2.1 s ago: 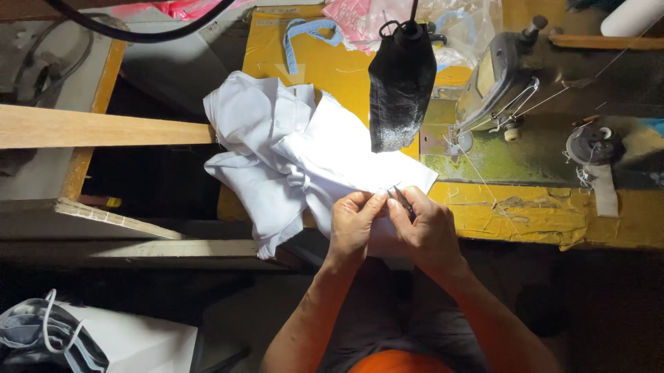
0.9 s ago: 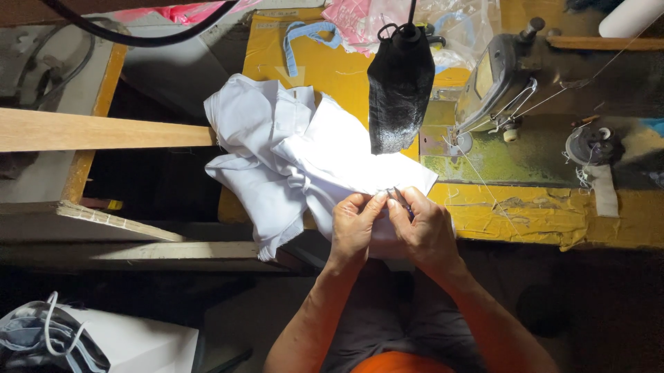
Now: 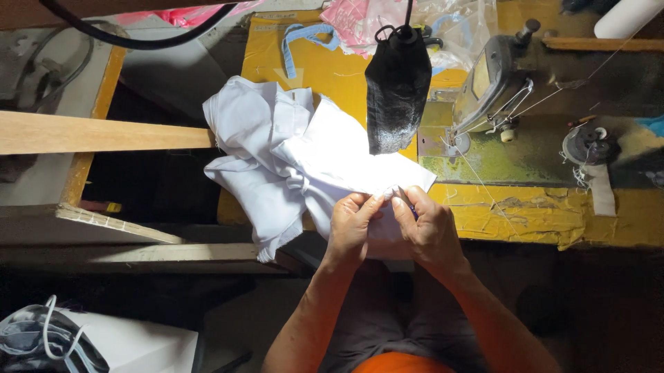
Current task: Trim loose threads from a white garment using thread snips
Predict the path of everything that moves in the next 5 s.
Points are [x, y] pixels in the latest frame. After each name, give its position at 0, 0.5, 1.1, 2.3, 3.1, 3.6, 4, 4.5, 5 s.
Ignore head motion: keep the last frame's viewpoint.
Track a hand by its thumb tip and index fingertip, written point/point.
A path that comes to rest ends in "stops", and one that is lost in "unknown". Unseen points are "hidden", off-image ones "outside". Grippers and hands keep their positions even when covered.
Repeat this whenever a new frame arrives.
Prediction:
dark thread snips: [407, 202] [404, 203] [406, 203] [423, 178] [420, 196] [408, 204] [407, 204] [403, 204] [413, 197]
left hand: [384, 191]/[385, 196] [383, 191]/[384, 197] [387, 192]/[383, 201] [367, 188]/[360, 183] [385, 197]/[371, 197] [383, 195]/[371, 196] [382, 195]/[372, 196] [381, 201]/[365, 199] [384, 189]/[381, 196]
right hand: [400, 199]/[398, 207] [394, 203]/[395, 206] [396, 201]/[392, 206] [401, 182]/[405, 192] [407, 193]/[411, 196] [398, 203]/[403, 210] [396, 203]/[400, 211] [384, 200]/[385, 204] [392, 192]/[392, 200]

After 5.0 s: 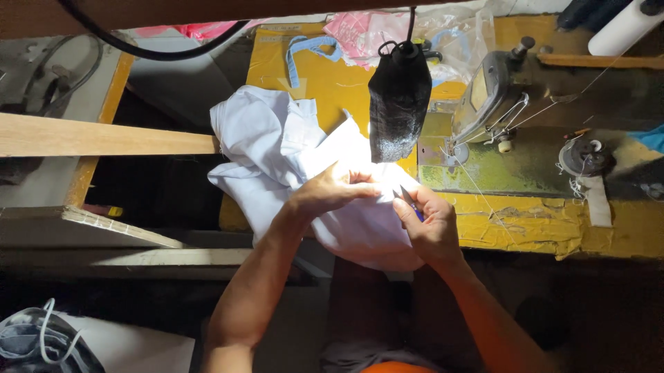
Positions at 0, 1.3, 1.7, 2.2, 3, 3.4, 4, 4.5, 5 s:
dark thread snips: [412, 203] [403, 209] [403, 207] [409, 206] [409, 204] [409, 203] [448, 195] [391, 213] [427, 198]
left hand: [383, 195]/[380, 202] [381, 198]/[377, 205] [384, 203]/[373, 203] [377, 193]/[377, 196] [377, 195]/[377, 200] [381, 196]/[377, 200] [361, 188]/[367, 189] [370, 193]/[373, 198] [361, 189]/[367, 193]
right hand: [391, 198]/[391, 206] [391, 205]/[395, 212] [391, 204]/[392, 210] [392, 206]/[397, 222] [389, 206]/[390, 222] [390, 202]/[394, 201] [428, 205]/[423, 206] [388, 209]/[382, 198] [406, 191]/[403, 187]

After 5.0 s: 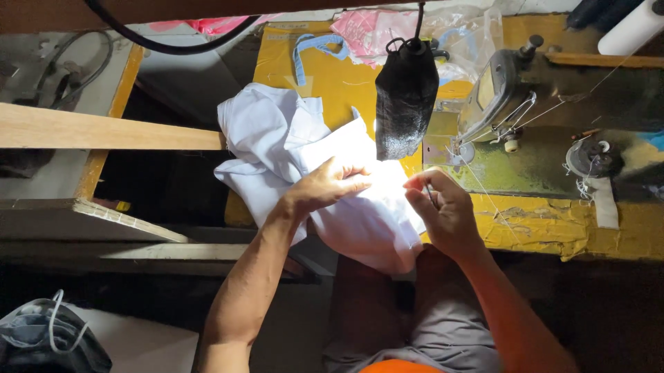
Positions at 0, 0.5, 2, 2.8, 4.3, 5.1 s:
dark thread snips: [432, 197] [417, 248] [417, 213] [417, 217] [422, 209] [413, 204]
left hand: [366, 186]/[373, 190] [371, 196]/[378, 197] [385, 203]/[371, 194] [375, 198]/[365, 193] [373, 198]/[356, 189] [379, 198]/[364, 192]
right hand: [411, 189]/[408, 185] [399, 231]/[409, 223] [392, 205]/[400, 206] [391, 205]/[399, 211] [394, 205]/[401, 209] [389, 199]/[397, 207]

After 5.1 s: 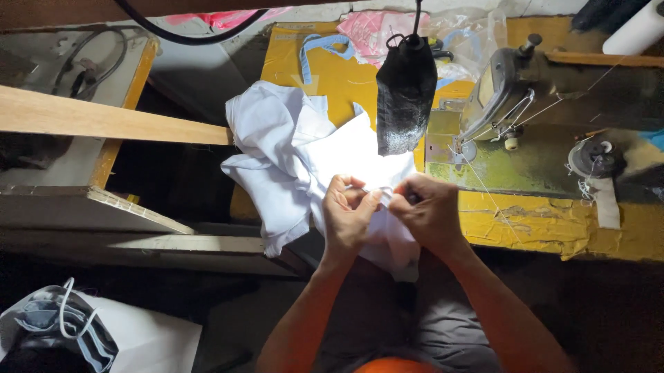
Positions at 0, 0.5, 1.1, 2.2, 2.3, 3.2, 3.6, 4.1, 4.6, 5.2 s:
dark thread snips: [412, 198] [409, 198] [443, 226] [419, 197] [410, 186] [386, 205] [433, 188] [416, 202] [416, 203] [427, 205]
left hand: [379, 192]/[365, 186] [370, 187]/[355, 181] [370, 197]/[368, 175] [390, 203]/[386, 203] [388, 202]/[382, 204] [387, 200]/[379, 203] [375, 202]/[372, 201] stops
right hand: [388, 193]/[396, 201] [386, 199]/[385, 198] [419, 223]/[416, 227] [395, 193]/[401, 198] [394, 194]/[398, 201] [390, 203]/[392, 196] [410, 184]/[406, 186] [394, 198]/[398, 198] [393, 201]/[390, 204] [400, 200]/[402, 198]

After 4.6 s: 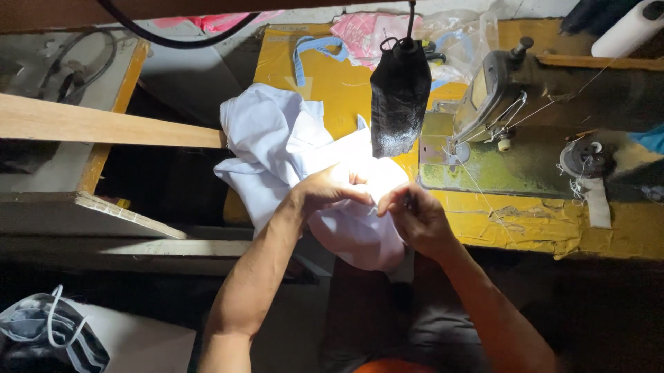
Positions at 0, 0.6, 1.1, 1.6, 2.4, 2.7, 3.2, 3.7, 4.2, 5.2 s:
dark thread snips: [411, 205] [421, 207] [400, 197] [403, 204] [411, 211] [440, 226] [448, 233] [409, 209] [403, 218] [409, 223]
left hand: [370, 203]/[366, 200] [370, 206]/[367, 203] [372, 210]/[369, 209] [372, 205]/[368, 204] [360, 193]/[359, 192] [372, 200]/[371, 193] [382, 211]/[366, 199] [383, 214]/[374, 204] [382, 205]/[368, 198] [356, 184]/[352, 173]
right hand: [387, 203]/[385, 206] [395, 202]/[396, 201] [390, 197]/[393, 208] [384, 200]/[385, 200] [384, 226]/[386, 221] [419, 215]/[418, 212] [414, 224]/[418, 217] [386, 211]/[397, 215] [392, 211]/[395, 209] [383, 224]/[387, 215]

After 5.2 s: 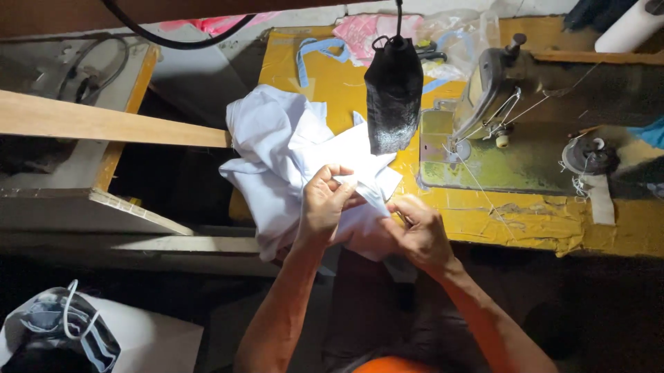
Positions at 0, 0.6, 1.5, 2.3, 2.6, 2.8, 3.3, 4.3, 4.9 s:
dark thread snips: [406, 218] [436, 203] [410, 191] [422, 191] [406, 205] [414, 197] [416, 202] [406, 204] [429, 193]
left hand: [355, 180]/[351, 170] [377, 175]/[375, 196] [385, 202]/[376, 201] [377, 200]/[368, 201] [379, 200]/[367, 198] [382, 201]/[370, 198] [372, 203]/[366, 198] [369, 201]/[355, 198] [353, 185]/[342, 183]
right hand: [381, 219]/[385, 210] [406, 217]/[410, 216] [390, 200]/[394, 204] [407, 197]/[400, 195] [385, 205]/[385, 197] [392, 199]/[394, 196] [392, 202]/[395, 194] [382, 196]/[382, 196] [406, 193]/[405, 196]

